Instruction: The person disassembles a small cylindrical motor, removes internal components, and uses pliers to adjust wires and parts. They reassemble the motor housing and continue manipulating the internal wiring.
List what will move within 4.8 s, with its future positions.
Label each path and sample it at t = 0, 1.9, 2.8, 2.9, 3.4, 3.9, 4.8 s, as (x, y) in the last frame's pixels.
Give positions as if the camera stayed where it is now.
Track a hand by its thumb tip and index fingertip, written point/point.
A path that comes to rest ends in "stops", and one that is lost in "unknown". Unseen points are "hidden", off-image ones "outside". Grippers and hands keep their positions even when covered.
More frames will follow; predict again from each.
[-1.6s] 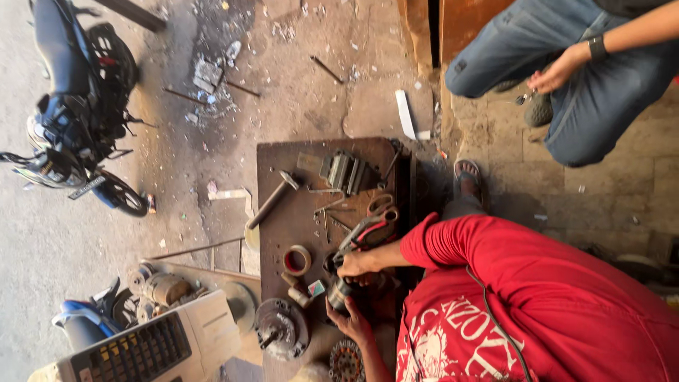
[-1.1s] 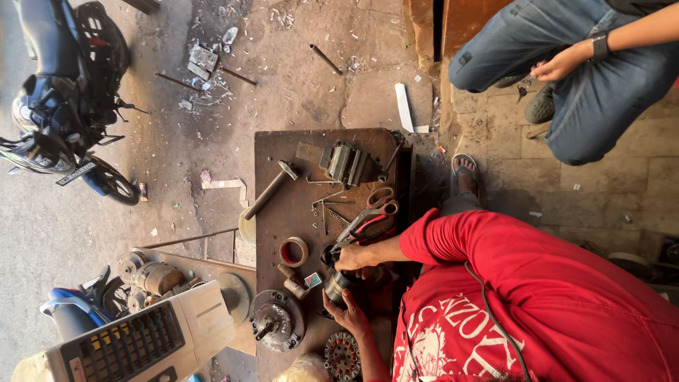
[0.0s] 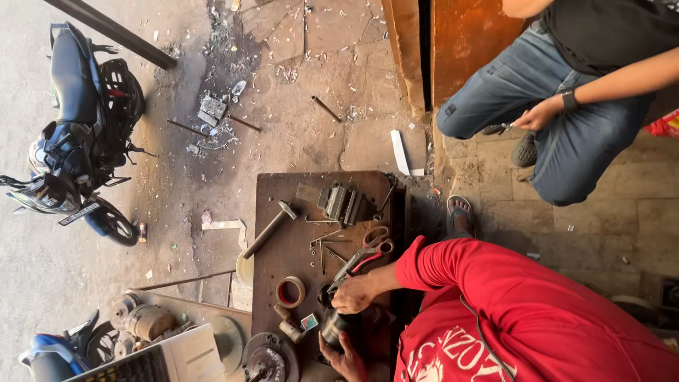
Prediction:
small dark cylindrical motor: (335, 327) (339, 317) (339, 311) (339, 304) (342, 303) (336, 302) (350, 281)
long thin metal bolt: hidden hidden (316, 241) (316, 243) (330, 259) (328, 263) (325, 272)
left hand: (338, 323)/(317, 324) (357, 309)/(321, 322) (361, 306)/(314, 314) (361, 303)/(314, 311) (360, 292)/(321, 306) (359, 302)/(328, 308) (370, 286)/(340, 298)
right hand: (332, 315)/(340, 307) (343, 248)/(346, 243) (326, 251)/(329, 243) (324, 252)/(327, 244) (335, 269)/(324, 259) (315, 290)/(303, 279) (322, 270)/(317, 262)

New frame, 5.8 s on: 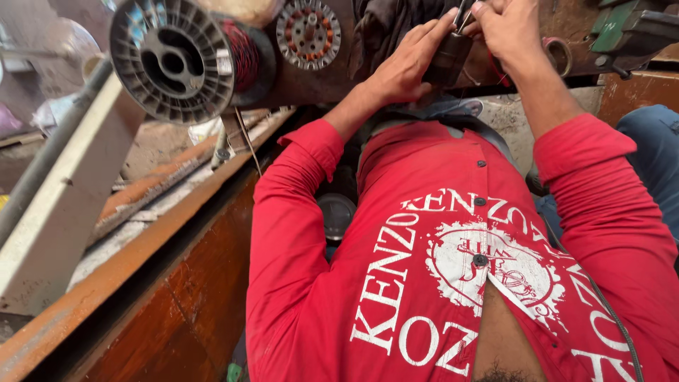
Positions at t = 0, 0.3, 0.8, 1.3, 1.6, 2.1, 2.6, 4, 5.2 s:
small dark cylindrical motor: (449, 55) (448, 49) (448, 45) (444, 49) (443, 52) (442, 49) (433, 51) (457, 36) (452, 37)
long thin metal bolt: (466, 17) (461, 14) (458, 13) (456, 20) (454, 25) hidden hidden hidden hidden
left hand: (430, 86)/(453, 18) (435, 76)/(450, 5) (433, 74)/(449, 0) (433, 79)/(448, 7) (432, 80)/(448, 10) (433, 79)/(446, 11) (443, 80)/(413, 24) (450, 58)/(446, 2) (445, 59)/(441, 5)
right hand: (474, 4)/(468, 13) outside/(463, 10) (462, 10)/(460, 19) (458, 20)/(456, 27) (459, 25)/(458, 30) unknown

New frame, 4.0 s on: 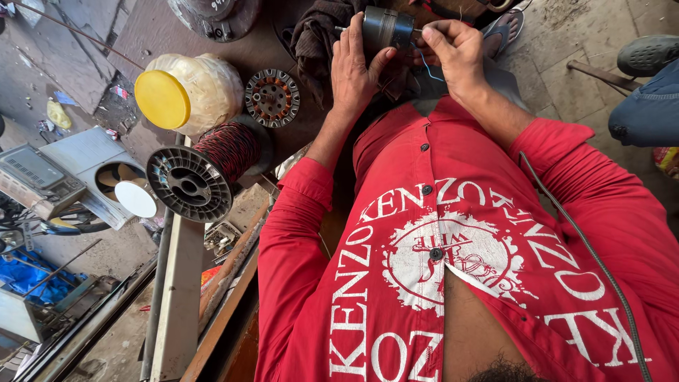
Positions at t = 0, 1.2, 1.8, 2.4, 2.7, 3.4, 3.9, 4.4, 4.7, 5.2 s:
small dark cylindrical motor: (386, 30) (383, 33) (380, 25) (373, 44) (383, 24) (386, 27) (388, 34) stops
left hand: (394, 51)/(356, 13) (390, 54)/(355, 18) (386, 45)/(356, 6) (382, 60)/(364, 26) (387, 55)/(355, 14) (391, 54)/(355, 15) (391, 53)/(356, 15) stops
right hand: (429, 29)/(425, 29) (424, 28)/(419, 36) (417, 28)/(410, 33) (397, 59)/(416, 43) (395, 67)/(429, 34) (417, 25)/(419, 43) (417, 32)/(416, 42) (426, 18)/(424, 45) (425, 31)/(424, 38) (423, 40)/(427, 37)

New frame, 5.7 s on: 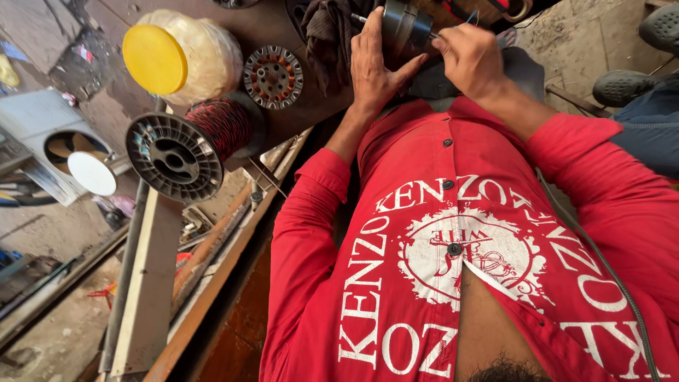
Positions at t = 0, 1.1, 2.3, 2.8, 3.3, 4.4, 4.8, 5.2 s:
small dark cylindrical motor: (405, 28) (380, 40) stops
left hand: (421, 57)/(377, 10) (409, 61)/(348, 37) stops
right hand: (435, 41)/(444, 39) (417, 28)/(418, 30) (424, 16)/(422, 23) unknown

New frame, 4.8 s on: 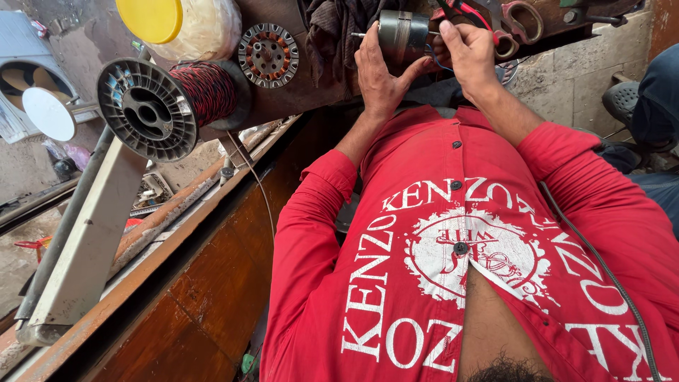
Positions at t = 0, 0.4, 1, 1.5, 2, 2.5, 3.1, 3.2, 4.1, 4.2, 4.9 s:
small dark cylindrical motor: (403, 35) (400, 35) (405, 44) (423, 8) (392, 20) (411, 19) (408, 31) (408, 38) (429, 25) (421, 28) (406, 36)
left hand: (426, 61)/(373, 22) (423, 61)/(371, 22) (421, 65)/(379, 29) (443, 35)/outside (417, 44)/(371, 2) (425, 48)/(379, 8) (427, 53)/(380, 15) (430, 53)/(384, 14) (460, 47)/(409, 2) (446, 51)/(394, 9) (430, 58)/(378, 19)
right hand: (447, 26)/(438, 41) (428, 55)/(445, 44) (418, 70)/(447, 44) (441, 32)/(468, 17) (427, 35)/(451, 24) (427, 44)/(454, 17) (421, 49)/(448, 29) (423, 48)/(451, 30) (453, 7)/(445, 23) (443, 10)/(437, 22) (434, 36)/(440, 30)

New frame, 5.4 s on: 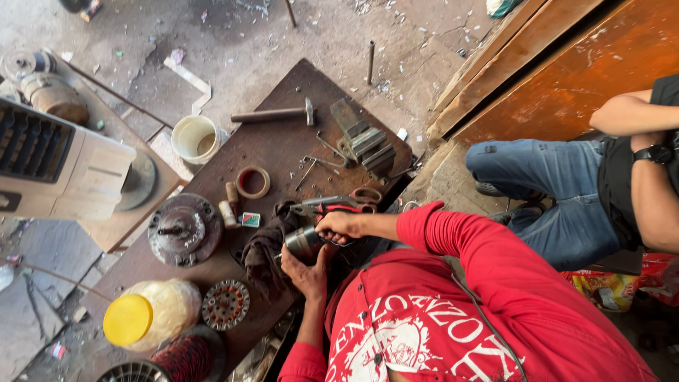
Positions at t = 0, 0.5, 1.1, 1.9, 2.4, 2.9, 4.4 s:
small dark cylindrical motor: (304, 242) (302, 230) (301, 240) (270, 262) (269, 262) (268, 260) (263, 264)
red-handled pliers: (324, 209) (324, 209) (322, 209) (328, 230) (335, 245) (324, 233) (318, 241)
left hand: (326, 246)/(283, 242) (325, 236)/(283, 234) (318, 244)/(279, 239) (295, 267)/(240, 268) (295, 264)/(238, 266) (292, 264)/(237, 264) (291, 262)/(243, 256)
right hand: (310, 231)/(320, 238) (317, 224)/(323, 221) (348, 224)/(335, 203) (354, 220)/(341, 211) (367, 247)/(345, 240) (341, 227)/(334, 220) (331, 246)/(321, 229)

